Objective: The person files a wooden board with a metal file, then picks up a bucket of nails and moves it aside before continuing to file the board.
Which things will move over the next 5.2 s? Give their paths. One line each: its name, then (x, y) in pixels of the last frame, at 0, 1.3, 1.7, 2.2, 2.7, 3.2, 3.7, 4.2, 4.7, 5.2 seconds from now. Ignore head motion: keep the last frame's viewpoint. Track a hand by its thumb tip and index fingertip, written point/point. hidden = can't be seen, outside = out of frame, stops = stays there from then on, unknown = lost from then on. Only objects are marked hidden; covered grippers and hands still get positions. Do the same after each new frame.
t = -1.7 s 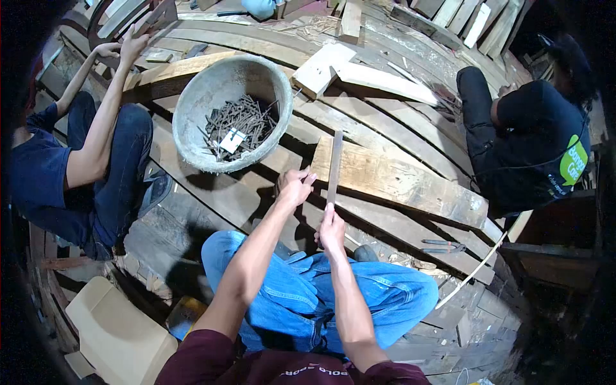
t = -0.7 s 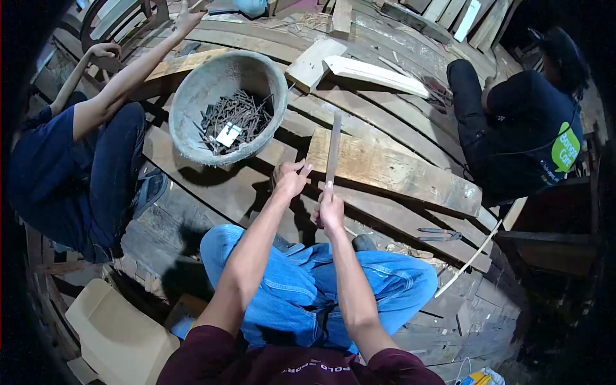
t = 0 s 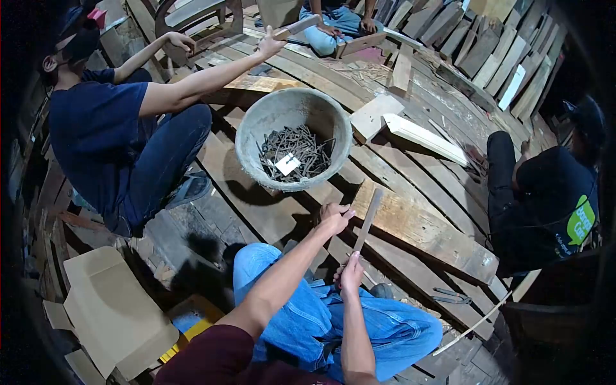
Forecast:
metal file with red and black handle: (364, 231) (364, 218) (368, 208) (368, 212) (372, 207) (372, 208) (371, 221) (357, 224) (366, 219) (366, 212)
thick wooden board: (425, 234) (425, 234) (425, 234) (425, 234) (425, 234) (425, 234) (425, 234) (425, 234) (424, 234) (455, 243)
left hand: (355, 213)/(349, 209) (356, 213)/(349, 206) (356, 213)/(349, 207) (356, 213)/(350, 208) (356, 214)/(351, 207) (354, 213)/(348, 207) (354, 212)/(348, 205) (366, 221)/(363, 236) (374, 225)/(366, 235) (376, 217)/(367, 229)
right hand: (356, 252)/(343, 265) (357, 240)/(344, 254) (362, 230)/(350, 244) (362, 231)/(350, 245) (366, 226)/(355, 240) (366, 229)/(351, 245) (365, 242)/(355, 257) (376, 264)/(386, 261) (450, 269)/(464, 231) (477, 281)/(493, 234)

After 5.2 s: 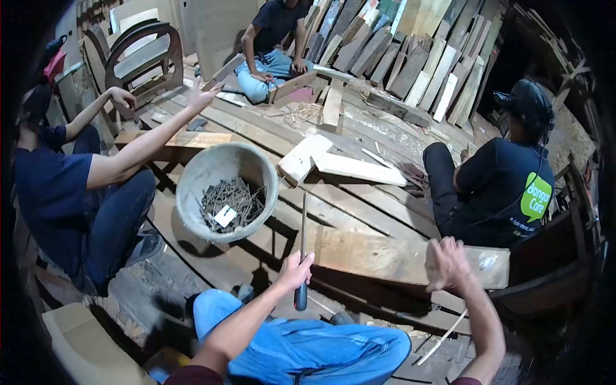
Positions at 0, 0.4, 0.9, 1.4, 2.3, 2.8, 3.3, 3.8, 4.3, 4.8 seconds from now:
metal file with red and black handle: (303, 250) (296, 251) (293, 251) (285, 248) (339, 254) (330, 258) (329, 261) (338, 258) (340, 260) (347, 244)
thick wooden board: (402, 260) (484, 200) (455, 166) (457, 165) (427, 159) (439, 161) (450, 167) stops
left hand: (313, 253)/(308, 265) (307, 252)/(303, 264) (304, 251)/(301, 262) (297, 251)/(294, 263) (345, 261)/(347, 269) (336, 262)/(332, 265) (332, 259)/(331, 267) (341, 259)/(337, 272) (344, 262)/(339, 271) (350, 250)/(349, 257)
right hand: (432, 289)/(436, 242) (493, 236)/(464, 178) (426, 181)/(409, 165) (440, 171)/(419, 157) (403, 162)/(391, 148) (406, 163)/(398, 147) (419, 167)/(422, 158) (422, 186)/(423, 160) (417, 175)/(418, 157) (419, 179)/(424, 161)

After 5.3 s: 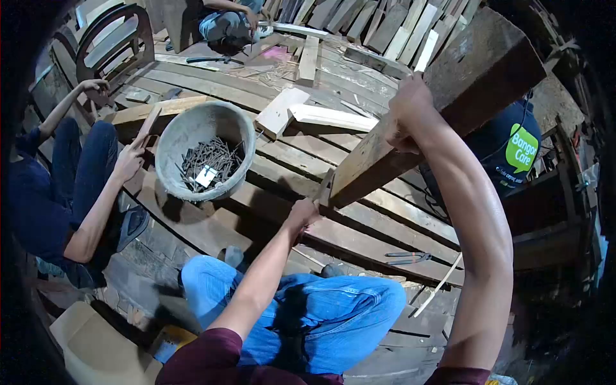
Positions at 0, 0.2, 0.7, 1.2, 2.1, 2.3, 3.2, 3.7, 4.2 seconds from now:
metal file with red and black handle: (318, 199) (304, 200) (320, 212) (331, 213) (311, 210) (325, 205) (331, 213) (339, 222) (334, 224)
thick wooden board: (430, 114) (431, 115) (430, 115) (438, 116) (442, 117) (442, 116) (440, 125) (435, 130) (433, 128)
left hand: (319, 202)/(312, 206) (308, 203)/(304, 209) (322, 211)/(320, 220) (332, 216)/(331, 222) (313, 213)/(310, 219) (329, 214)/(328, 219) (333, 218)/(327, 226) (343, 228)/(338, 231) (337, 230)/(332, 235)
right hand: (399, 118)/(400, 104) (399, 117)/(403, 102) (400, 135)/(404, 104) (399, 126)/(402, 105) (418, 145)/(413, 119) (415, 143)/(411, 115) (414, 150)/(415, 120) (410, 150)/(411, 117) (400, 144)/(410, 115)

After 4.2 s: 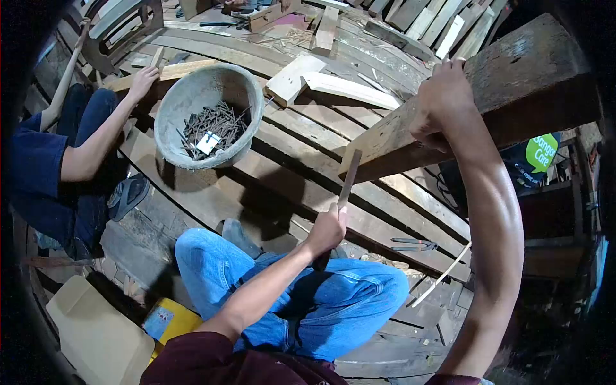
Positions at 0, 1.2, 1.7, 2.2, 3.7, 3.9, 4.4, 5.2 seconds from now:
metal file with red and black handle: (342, 202) (352, 196) (358, 172) (364, 189) (333, 196) (296, 189) (282, 175) (305, 173)
thick wooden board: (462, 110) (465, 105) (470, 104) (473, 109) (473, 163) (459, 154) (371, 151) (351, 163)
left hand: (345, 209)/(339, 214) (353, 186)/(354, 204) (361, 160)/(362, 179) (365, 181)/(364, 206) (336, 187)/(334, 207) (298, 184)/(298, 204) (281, 174)/(286, 192) (307, 178)/(309, 187)
right hand: (424, 122)/(437, 92) (439, 127)/(441, 96) (439, 130)/(441, 98) (437, 127)/(438, 95) (471, 191)/(467, 127) (487, 188)/(470, 109) (398, 183)/(404, 132) (313, 203)/(297, 211)

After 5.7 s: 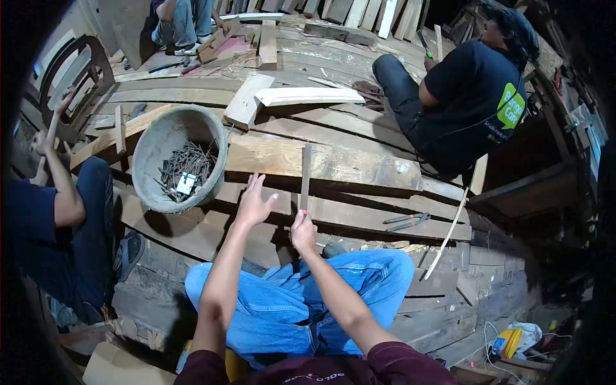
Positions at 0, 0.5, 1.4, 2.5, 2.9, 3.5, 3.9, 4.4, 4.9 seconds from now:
metal file with red and black handle: (304, 195) (306, 194) (300, 173) (304, 181) (305, 181) (315, 184) (317, 195) (314, 187) (308, 177)
thick wooden board: (324, 164) (324, 164) (324, 164) (326, 164) (334, 166) (346, 170) (351, 173) (347, 170) (342, 172)
left hand: (274, 197)/(262, 176) (274, 206)/(266, 175) (270, 197)/(260, 168) (270, 184)/(255, 141) (271, 184)/(270, 139) (283, 209)/(268, 171) (286, 209)/(268, 180) (277, 198)/(249, 172) (266, 190)/(251, 169)
right hand: (300, 210)/(303, 217) (303, 207)/(306, 215) (296, 184)/(297, 198) (305, 197)/(309, 211) (305, 196)/(306, 210) (305, 207)/(322, 193) (316, 212)/(320, 213) (305, 209)/(315, 187) (305, 204)/(311, 183)

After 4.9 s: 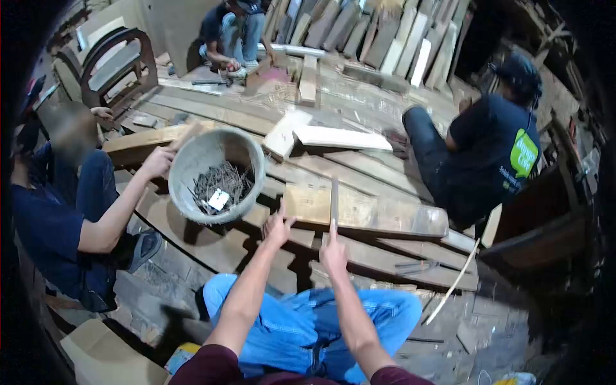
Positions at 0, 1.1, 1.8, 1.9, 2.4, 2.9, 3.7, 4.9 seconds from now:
metal file with red and black handle: (334, 214) (323, 229) (321, 226) (321, 227) (315, 225) (314, 215) (318, 229) (311, 225)
right hand: (327, 238)/(335, 220) (314, 256)/(323, 237) (314, 252)/(323, 231) (312, 256)/(321, 234) (306, 252)/(317, 229) (306, 241)/(317, 219) (315, 242)/(310, 257) (310, 238)/(301, 253)

